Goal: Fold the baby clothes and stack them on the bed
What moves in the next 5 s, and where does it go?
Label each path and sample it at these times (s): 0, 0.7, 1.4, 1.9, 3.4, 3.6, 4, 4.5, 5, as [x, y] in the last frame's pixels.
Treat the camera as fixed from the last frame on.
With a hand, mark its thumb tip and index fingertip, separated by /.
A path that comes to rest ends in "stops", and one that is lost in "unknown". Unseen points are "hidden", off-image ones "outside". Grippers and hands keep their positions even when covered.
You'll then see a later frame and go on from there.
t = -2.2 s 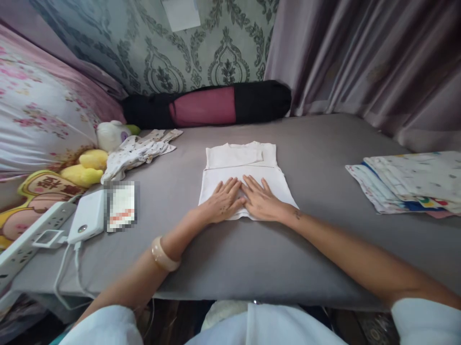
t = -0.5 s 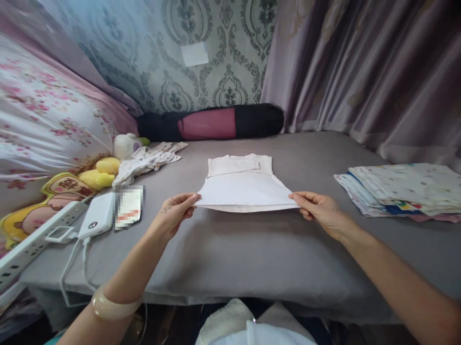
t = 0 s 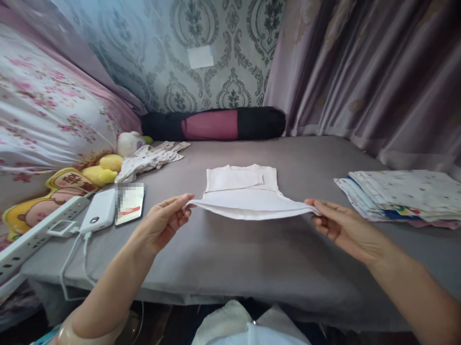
plain white baby shirt: [244, 194] [243, 181] stops
left hand: [190, 197]/[193, 198] [203, 164]/[212, 166] [210, 165]/[214, 168] [214, 167]/[213, 168] [243, 183]/[241, 175] [242, 182]/[240, 174] [235, 179]/[229, 172] [229, 175]/[219, 171] [214, 175]/[207, 172]
right hand: [313, 203]/[304, 204] [288, 168]/[274, 163] [283, 165]/[271, 164] [280, 166]/[274, 168] [246, 182]/[245, 173] [248, 180]/[246, 171] [252, 179]/[253, 170] [258, 176]/[262, 169] [258, 176]/[263, 170]

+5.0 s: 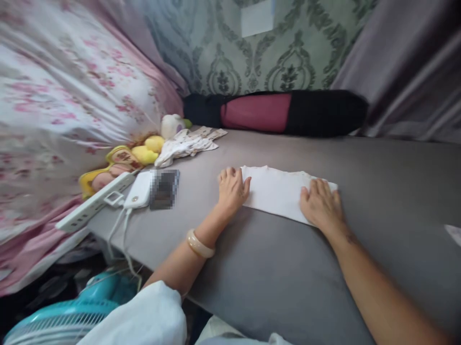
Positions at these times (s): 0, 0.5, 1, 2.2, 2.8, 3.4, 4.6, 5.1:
plain white baby shirt: [277, 193] [277, 193] [277, 193] [277, 193] [277, 193] [277, 193] [290, 195] [290, 191]
left hand: [248, 179]/[240, 172] [177, 193]/[168, 189] [181, 191]/[170, 190] [284, 185]/[279, 175] [274, 182]/[265, 172] [265, 178]/[254, 170] [253, 172]/[257, 168] [249, 163]/[255, 161]
right hand: [304, 189]/[312, 181] [303, 188]/[310, 182] [303, 187]/[310, 182] [288, 190]/[287, 179] [295, 189]/[300, 179] [306, 188]/[317, 180] [316, 180]/[313, 175] [328, 175]/[322, 173]

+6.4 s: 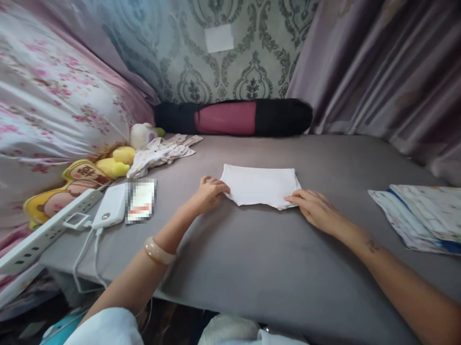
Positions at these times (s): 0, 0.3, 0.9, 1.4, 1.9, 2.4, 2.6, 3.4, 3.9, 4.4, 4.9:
left hand: [217, 195]/[229, 195] [240, 181]/[243, 179] [258, 181]/[258, 174] [258, 180]/[259, 173] [249, 178]/[245, 171] [242, 174]/[235, 169] [242, 175]/[235, 169] [240, 172]/[234, 166] [256, 179]/[251, 173] [211, 163]/[217, 165] [201, 162]/[207, 163]
right hand: [302, 205]/[284, 201] [281, 187]/[272, 184] [261, 184]/[258, 175] [261, 181]/[258, 172] [269, 181]/[269, 172] [275, 179]/[278, 171] [275, 179]/[278, 172] [278, 178]/[283, 169] [265, 182]/[268, 173] [246, 179]/[252, 171] [234, 177]/[241, 169]

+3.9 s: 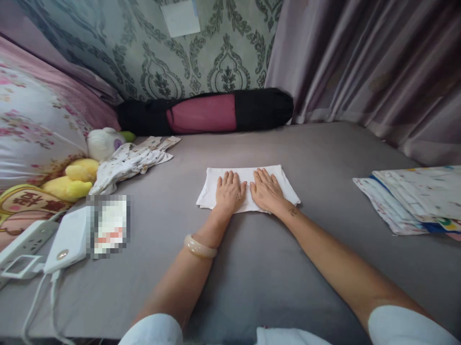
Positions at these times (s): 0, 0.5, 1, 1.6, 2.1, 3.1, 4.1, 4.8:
left hand: [243, 180]/[237, 173] [190, 169]/[198, 170] [179, 170]/[186, 169] [177, 172]/[184, 171] [174, 173]/[180, 170] [189, 166]/[198, 168] [223, 174]/[226, 175] [224, 177]/[228, 177]
right hand: [252, 183]/[255, 171] [232, 182]/[238, 171] [219, 181]/[225, 170] [210, 181]/[215, 169] [205, 180]/[210, 169] [220, 182]/[224, 171] [239, 179]/[241, 169] [253, 179]/[254, 169]

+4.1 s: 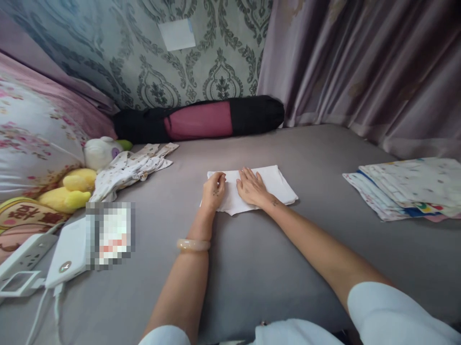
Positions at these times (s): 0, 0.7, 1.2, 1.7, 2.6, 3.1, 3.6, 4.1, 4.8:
plain white baby shirt: [246, 189] [246, 189] [246, 189] [246, 189] [247, 191] [250, 192] [261, 189] [356, 176] outside
left hand: [225, 176]/[227, 178] [225, 179]/[229, 179] [226, 179]/[229, 179] [226, 180]/[229, 179] [206, 184]/[204, 190] [219, 181]/[208, 186] [227, 172]/[219, 176] [305, 163]/[288, 165] [426, 162]/[398, 167]
right hand: [239, 180]/[241, 171] [252, 180]/[253, 171] [261, 180]/[261, 172] [269, 180]/[271, 170] [282, 180]/[281, 183] [279, 180]/[279, 183] [293, 179]/[290, 178] [367, 161]/[362, 164] outside

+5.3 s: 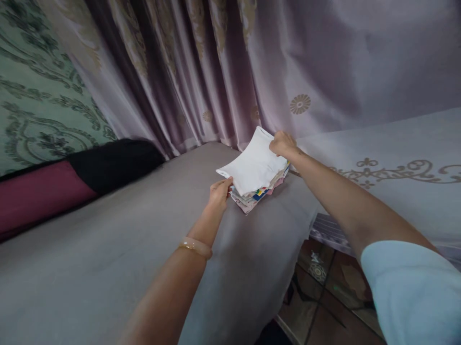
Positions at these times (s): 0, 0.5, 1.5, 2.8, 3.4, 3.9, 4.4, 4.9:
plain white baby shirt: [254, 166] [249, 170] [235, 176] stops
white printed baby garment: hidden hidden hidden hidden hidden hidden outside [94, 254]
left hand: [237, 175]/[232, 181] [226, 190]/[223, 195] [82, 277]/[84, 278] unknown

